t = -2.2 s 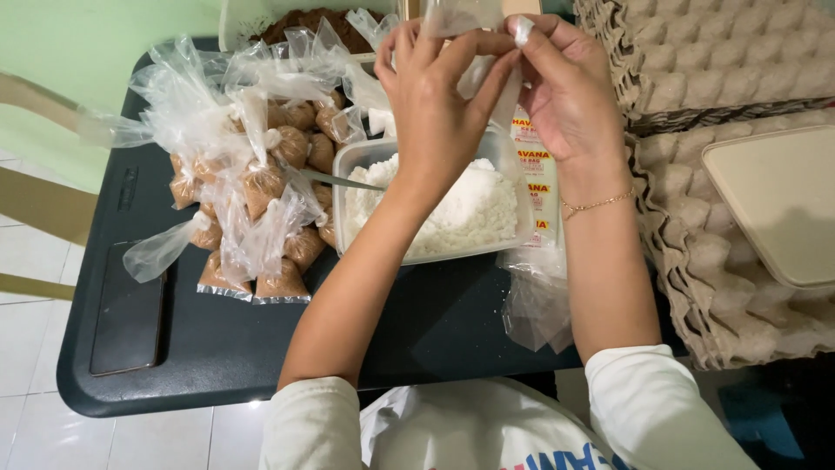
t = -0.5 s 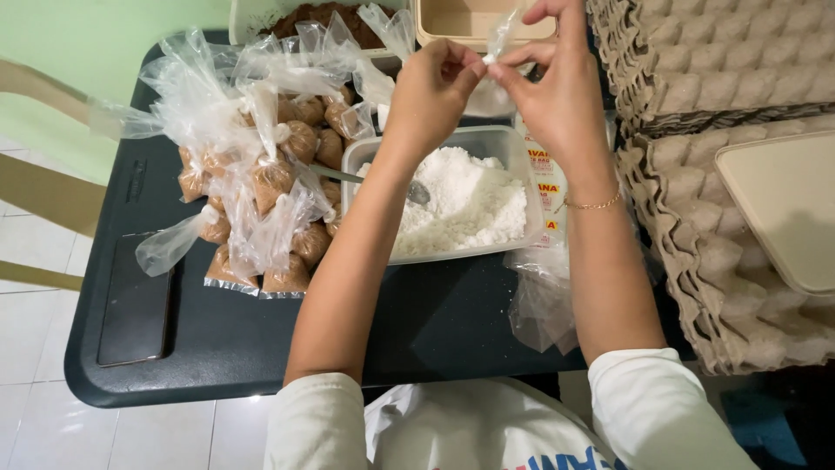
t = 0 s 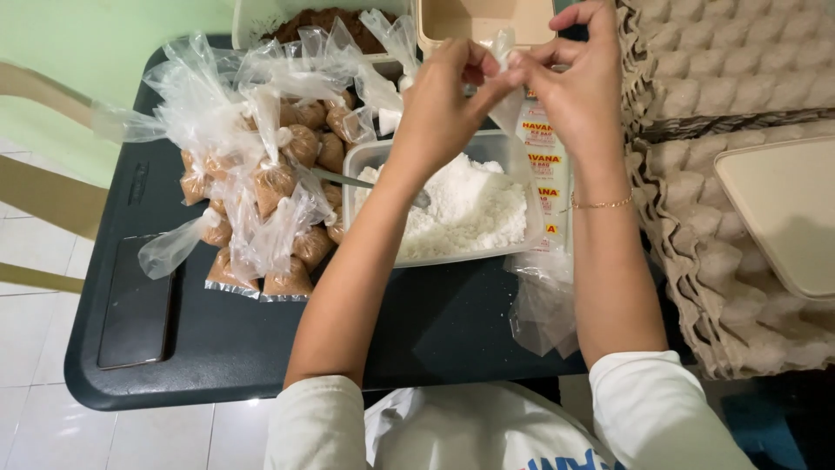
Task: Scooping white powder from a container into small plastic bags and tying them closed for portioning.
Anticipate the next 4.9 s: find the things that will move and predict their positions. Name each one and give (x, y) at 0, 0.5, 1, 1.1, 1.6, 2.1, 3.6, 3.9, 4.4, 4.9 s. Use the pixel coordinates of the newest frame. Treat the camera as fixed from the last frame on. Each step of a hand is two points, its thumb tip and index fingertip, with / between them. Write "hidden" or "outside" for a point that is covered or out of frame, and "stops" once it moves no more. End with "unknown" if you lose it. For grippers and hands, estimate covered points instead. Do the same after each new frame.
small knotted bag of white powder: (506, 102) (479, 110) (456, 117) (455, 130) hidden hidden hidden hidden hidden hidden
small clear plastic bag: hidden hidden hidden hidden hidden hidden (515, 136) (508, 116) (473, 115) (477, 112)
left hand: (521, 75)/(493, 78) (496, 50)/(490, 54) (462, 28)/(454, 12) (463, 32)/(455, 15) (486, 100)/(480, 64) (536, 134)/(533, 106) (482, 105)/(472, 95) (486, 91)/(478, 94) (483, 87)/(481, 60) (446, 93)/(453, 60)
right hand: (513, 52)/(557, 29) (484, 80)/(477, 74) (456, 87)/(462, 100) (455, 104)/(448, 112) (467, 62)/(467, 62) (593, 216)/(587, 191) (482, 92)/(516, 63) (492, 79)/(506, 80) (497, 100)/(516, 83) (502, 108)/(518, 70)

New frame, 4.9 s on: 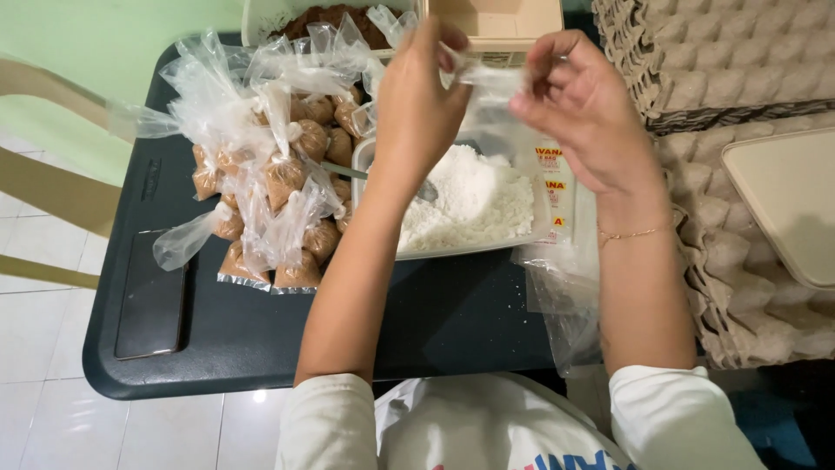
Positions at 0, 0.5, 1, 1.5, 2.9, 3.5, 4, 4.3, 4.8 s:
small clear plastic bag: (488, 104) (481, 95) (533, 72) (504, 64) (490, 55) (482, 152) (476, 151) (468, 147) (464, 151)
metal spoon: (357, 174) (357, 174) (357, 174) (357, 174) (357, 174) (406, 180) (393, 178) (416, 213) (393, 166)
left hand: (458, 87)/(465, 54) (461, 78)/(463, 53) (528, 88)/(516, 85) (470, 69)/(466, 53) (465, 52)/(487, 42) (375, 155)/(383, 175) (349, 175)/(370, 185) (390, 207)/(408, 217) (378, 167)/(389, 168)
right hand: (513, 100)/(529, 63) (490, 85)/(521, 38) (547, 32)/(578, 5) (501, 56)/(523, 9) (506, 46)/(504, 32) (487, 138)/(476, 145) (491, 143)/(479, 141) (490, 147)/(474, 147) (478, 157)/(458, 148)

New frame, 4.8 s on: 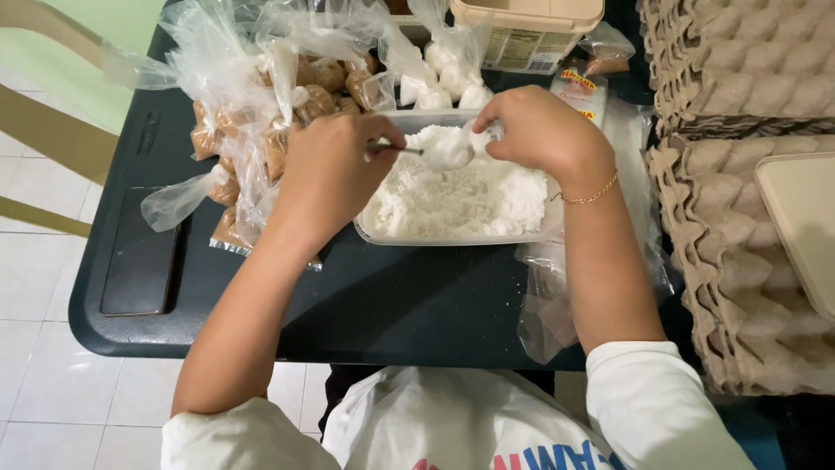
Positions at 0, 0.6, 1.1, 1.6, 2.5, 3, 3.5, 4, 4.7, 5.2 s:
metal spoon: (407, 150) hidden hidden (414, 149) (425, 122) (450, 141) (474, 159) (441, 189) (430, 148) (483, 123)
left hand: (390, 148)/(402, 150) (498, 136)/(488, 124) (497, 126)/(496, 125) (385, 137)/(397, 148) (415, 116)/(420, 120) (492, 98)/(502, 118) (449, 122)/(448, 139) (418, 183)/(431, 190) (407, 143)/(418, 144) (429, 105)/(447, 121)
right hand: (497, 147)/(478, 135) (499, 149)/(502, 149) (522, 126)/(517, 141) (536, 125)/(503, 107) (511, 136)/(486, 114) (519, 128)/(531, 131) (523, 132)/(503, 109) (522, 129)/(496, 107) (520, 128)/(494, 107) (512, 138)/(497, 118)

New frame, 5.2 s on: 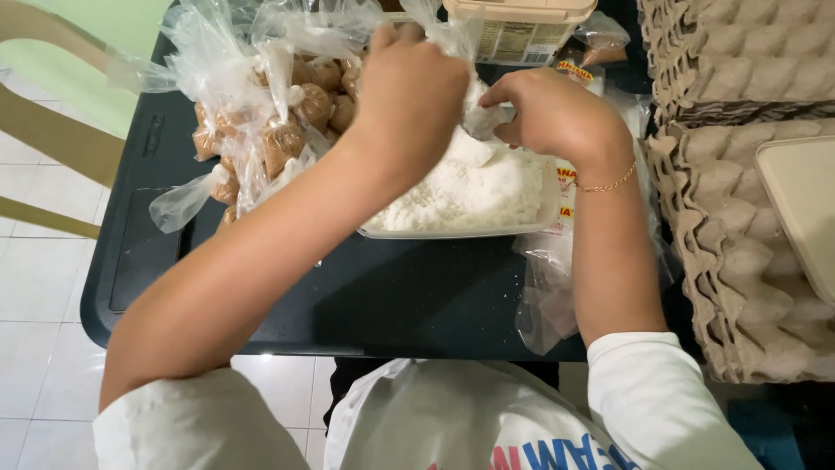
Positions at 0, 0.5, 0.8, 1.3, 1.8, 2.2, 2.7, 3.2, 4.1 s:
small clear plastic bag: (478, 136) (489, 135) (497, 134) (488, 124) stops
metal spoon: (470, 115) hidden hidden hidden (432, 162) (431, 194) (413, 104) (409, 130) (404, 168)
left hand: (419, 100)/(437, 115) (481, 91)/(507, 100) (418, 68)/(458, 97) (395, 114)/(406, 132) (388, 145)/(419, 156) (403, 179)/(421, 193) (376, 91)/(399, 103) (474, 101)/(489, 102) (394, 140)/(418, 127)
right hand: (503, 130)/(488, 111) (504, 116)/(477, 104) (528, 106)/(490, 85) (528, 86)/(497, 59) (527, 94)/(497, 68) (520, 94)/(489, 67) (502, 106)/(475, 80) (508, 113)/(475, 107) (527, 89)/(492, 69)

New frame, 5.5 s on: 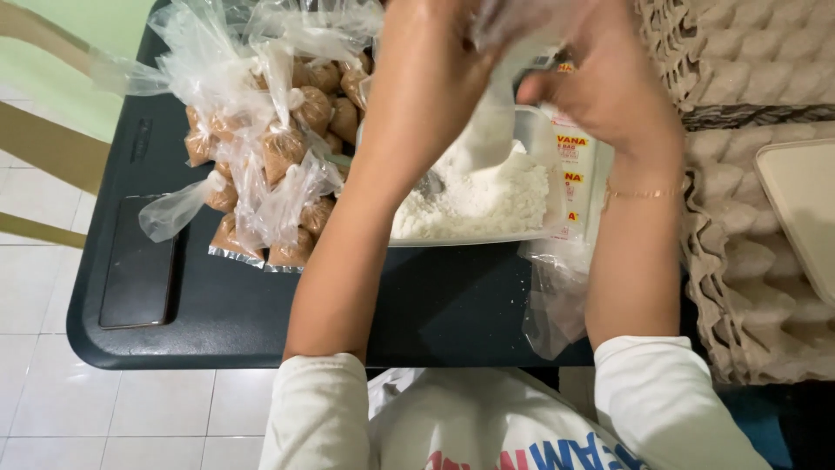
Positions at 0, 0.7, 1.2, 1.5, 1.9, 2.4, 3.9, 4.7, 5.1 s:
small clear plastic bag: hidden (526, 130) (548, 115) (611, 31) (652, 118) (584, 63) (563, 74) (588, 66) (525, 92)
left hand: (526, 16)/(484, 30) (399, 32)/(408, 27) (544, 73)/(474, 76) (541, 71)/(540, 88) (534, 76)/(541, 88) (564, 29)/(546, 24) (524, 12)/(525, 19) (541, 15)/(520, 30) (525, 15)/outside
right hand: (520, 95)/(505, 6) (487, 101)/(498, 150) (550, 104)/(535, 103) unknown

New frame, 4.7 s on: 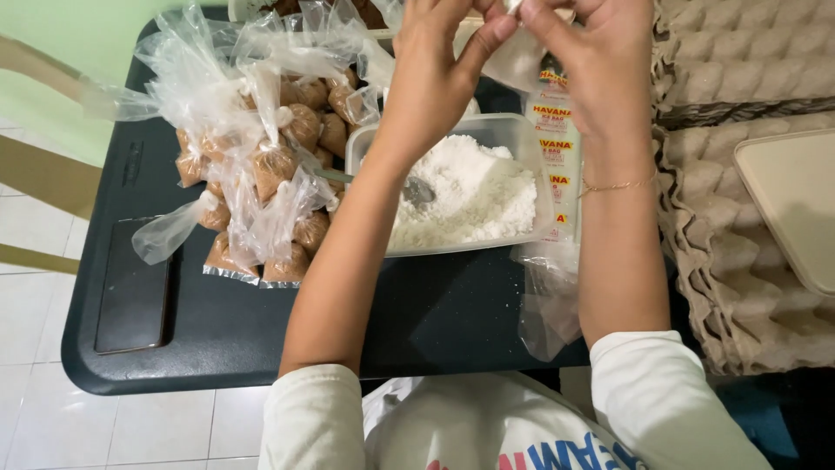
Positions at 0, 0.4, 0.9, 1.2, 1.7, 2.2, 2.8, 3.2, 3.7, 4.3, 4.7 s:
small clear plastic bag: (514, 59) (465, 86) (476, 82) (491, 69) (472, 82) (454, 62) (454, 62) (454, 62) hidden hidden hidden
empty clear plastic bag: hidden hidden hidden hidden hidden hidden (613, 185) (588, 92) (530, 44) (547, 54) (542, 89)
left hand: (509, 21)/(491, 36) (493, 22)/(501, 3) unknown
right hand: outside/(529, 8) (504, 28)/(497, 25) (496, 40)/(487, 45) (505, 33)/(505, 46) (480, 63)/(477, 71) (603, 102)/(596, 114) (629, 140)/(626, 152) outside (555, 62)/(580, 14) outside (551, 57)/(547, 32)

